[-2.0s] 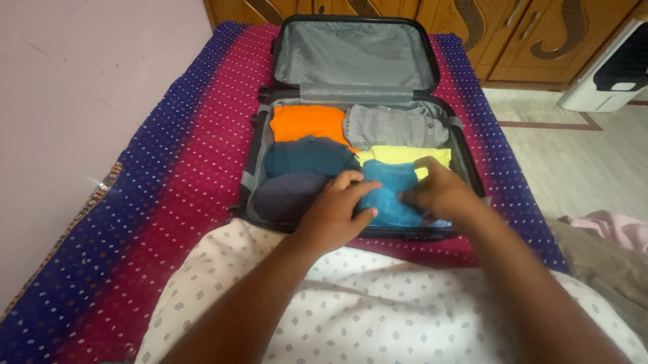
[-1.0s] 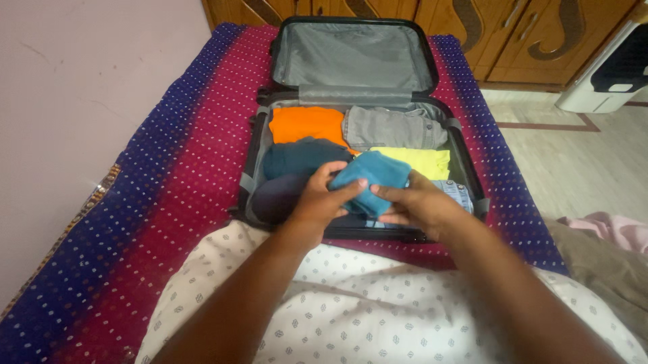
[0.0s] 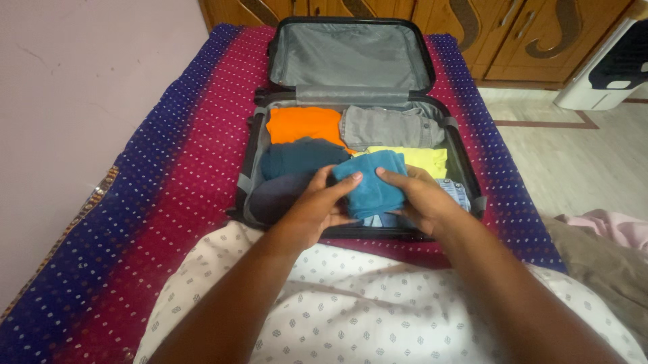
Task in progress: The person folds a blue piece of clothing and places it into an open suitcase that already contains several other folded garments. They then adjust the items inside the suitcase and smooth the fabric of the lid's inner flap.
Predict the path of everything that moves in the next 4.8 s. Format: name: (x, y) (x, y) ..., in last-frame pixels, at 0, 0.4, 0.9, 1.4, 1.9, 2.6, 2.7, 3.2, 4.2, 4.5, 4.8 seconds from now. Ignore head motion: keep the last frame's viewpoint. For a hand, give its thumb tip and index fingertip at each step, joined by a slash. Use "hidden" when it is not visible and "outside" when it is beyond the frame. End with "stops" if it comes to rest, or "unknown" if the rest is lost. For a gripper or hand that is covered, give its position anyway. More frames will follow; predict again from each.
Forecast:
folded blue cloth: (371, 183) (372, 184) (367, 188) (361, 194) (360, 198) (361, 196) (359, 194) (366, 193) (379, 160) (379, 137) (376, 144)
left hand: (356, 175)/(347, 168) (361, 193)/(354, 177) (359, 192)/(353, 160) (356, 199)/(352, 168) (356, 206)/(353, 178) (356, 207)/(354, 177) (359, 204)/(353, 173) (365, 202)/(338, 181) (357, 170)/(343, 139) (360, 142)/(343, 119) (363, 149)/(352, 134)
right hand: (381, 169)/(373, 170) (381, 170)/(377, 172) (376, 183)/(401, 157) (368, 201)/(365, 166) (352, 211)/(364, 175) (352, 209)/(365, 175) (358, 201)/(366, 172) (370, 200)/(392, 178) (394, 161)/(411, 144) (398, 141)/(413, 123) (396, 148)/(397, 136)

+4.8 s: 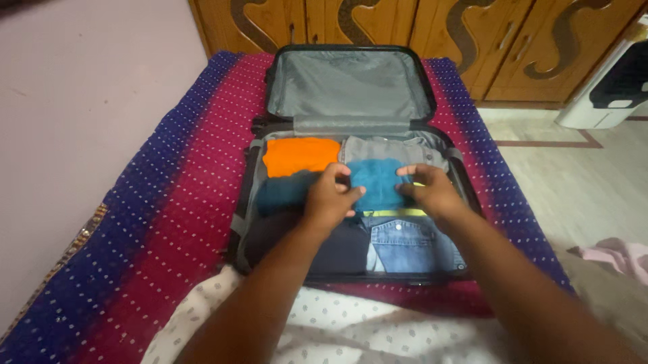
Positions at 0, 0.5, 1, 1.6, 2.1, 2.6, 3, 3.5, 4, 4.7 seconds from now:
folded blue cloth: (376, 184) (373, 187) (367, 189) (369, 188) (365, 191) (366, 193) stops
left hand: (362, 191)/(350, 175) (363, 197)/(351, 174) (372, 218)/(364, 175) (366, 213)/(362, 176) (371, 214)/(363, 183) (372, 218)/(364, 187) (373, 213)/(362, 183) (349, 195)/(331, 176) (307, 174)/(290, 158) (262, 198)/(255, 174)
right hand: (397, 188)/(398, 176) (390, 194)/(394, 181) (375, 198)/(385, 172) (377, 195)/(387, 170) (370, 206)/(375, 181) (363, 213)/(375, 185) (372, 197)/(378, 175) (386, 193)/(403, 169) (414, 194)/(447, 159) (468, 213)/(481, 224)

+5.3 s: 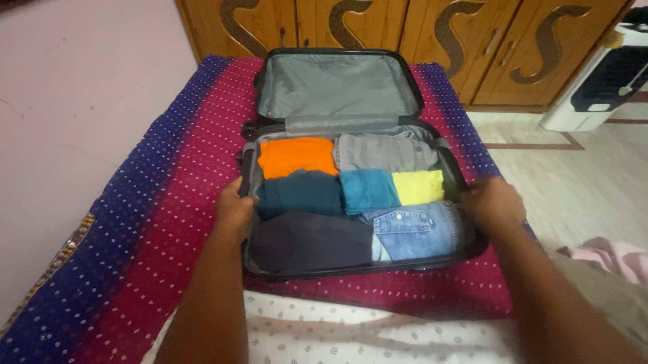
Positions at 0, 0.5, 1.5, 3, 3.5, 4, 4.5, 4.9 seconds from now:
black suitcase with gray lining: (343, 150) (346, 148) (336, 128) (327, 127) (334, 126) (330, 134) stops
left hand: (256, 199)/(252, 176) (259, 199)/(249, 177) (298, 196)/(280, 171) (321, 194)/(312, 182) (344, 198)/(326, 186) (381, 214)/(367, 199) (305, 200)/(283, 180) (293, 195)/(294, 187)
right hand: (464, 197)/(474, 189) (460, 214)/(470, 246) (408, 183)/(430, 175) (424, 180)/(435, 151) (390, 188)/(426, 146) (382, 219)/(382, 201) (394, 217)/(385, 210) (395, 211)/(390, 205)

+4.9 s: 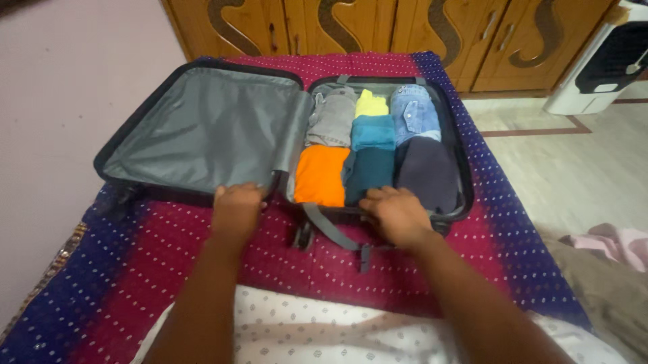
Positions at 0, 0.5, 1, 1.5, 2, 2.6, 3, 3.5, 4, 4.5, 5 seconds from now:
black suitcase with gray lining: (296, 136) (305, 133) (319, 138) (310, 139) (306, 141) (309, 137) (316, 135) (327, 127) (335, 128) (333, 133) (325, 134)
left hand: (263, 202)/(264, 194) (302, 198)/(297, 194) (332, 208)/(334, 186) (228, 249)/(234, 216) (206, 240)/(206, 223) (221, 229)/(220, 220) (230, 231)/(229, 222) (284, 235)/(280, 222) (327, 243)/(324, 233) (256, 228)/(252, 198) (215, 259)/(229, 206)
right hand: (367, 217)/(362, 210) (399, 192)/(393, 184) (408, 194)/(408, 160) (330, 227)/(305, 192) (331, 221)/(312, 199) (349, 212)/(355, 180) (366, 206)/(394, 182) (393, 183)/(419, 141) (378, 183)/(417, 144) (339, 209)/(390, 164) (306, 234)/(358, 183)

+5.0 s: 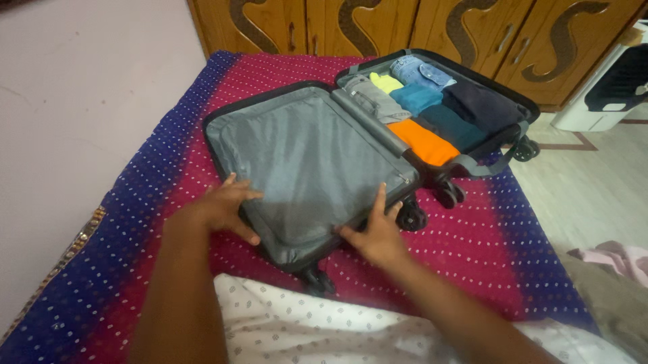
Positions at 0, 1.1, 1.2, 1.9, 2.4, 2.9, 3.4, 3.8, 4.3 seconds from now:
black suitcase with gray lining: (363, 132) (363, 133) (363, 134) (354, 145) (349, 145) (352, 144) (351, 145) stops
left hand: (248, 248)/(260, 198) (287, 250)/(289, 237) (297, 254)/(300, 241) (364, 289)/(365, 275) (352, 257)/(344, 247) (241, 183)/(224, 164) (235, 183)/(221, 189) (224, 194)/(217, 188) (228, 218)/(221, 211)
right hand: (338, 230)/(391, 183) (386, 227)/(397, 172) (393, 226)/(401, 171) (428, 212)/(420, 164) (427, 209)/(448, 156) (430, 208)/(456, 186) (431, 211)/(453, 188) (439, 204)/(445, 192) (448, 205)/(454, 180)

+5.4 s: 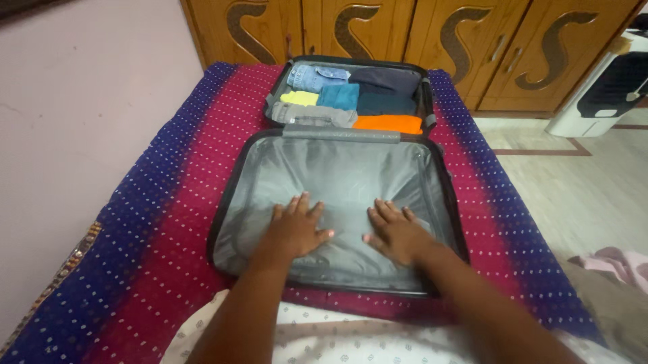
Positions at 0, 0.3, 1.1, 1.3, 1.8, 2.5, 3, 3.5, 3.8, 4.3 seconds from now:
left hand: (333, 231)/(321, 198) (333, 232)/(321, 200) (351, 214)/(339, 185) (352, 214)/(339, 187) (352, 214)/(339, 188) (351, 213)/(339, 189) (349, 215)/(337, 190) stops
right hand: (366, 234)/(374, 201) (366, 240)/(373, 207) (419, 172)/(408, 149) (415, 171)/(407, 157) (417, 162)/(412, 153) (415, 163)/(418, 157) (414, 161)/(417, 159) (412, 157)/(412, 148) (414, 160)/(414, 152) (428, 180)/(409, 161)

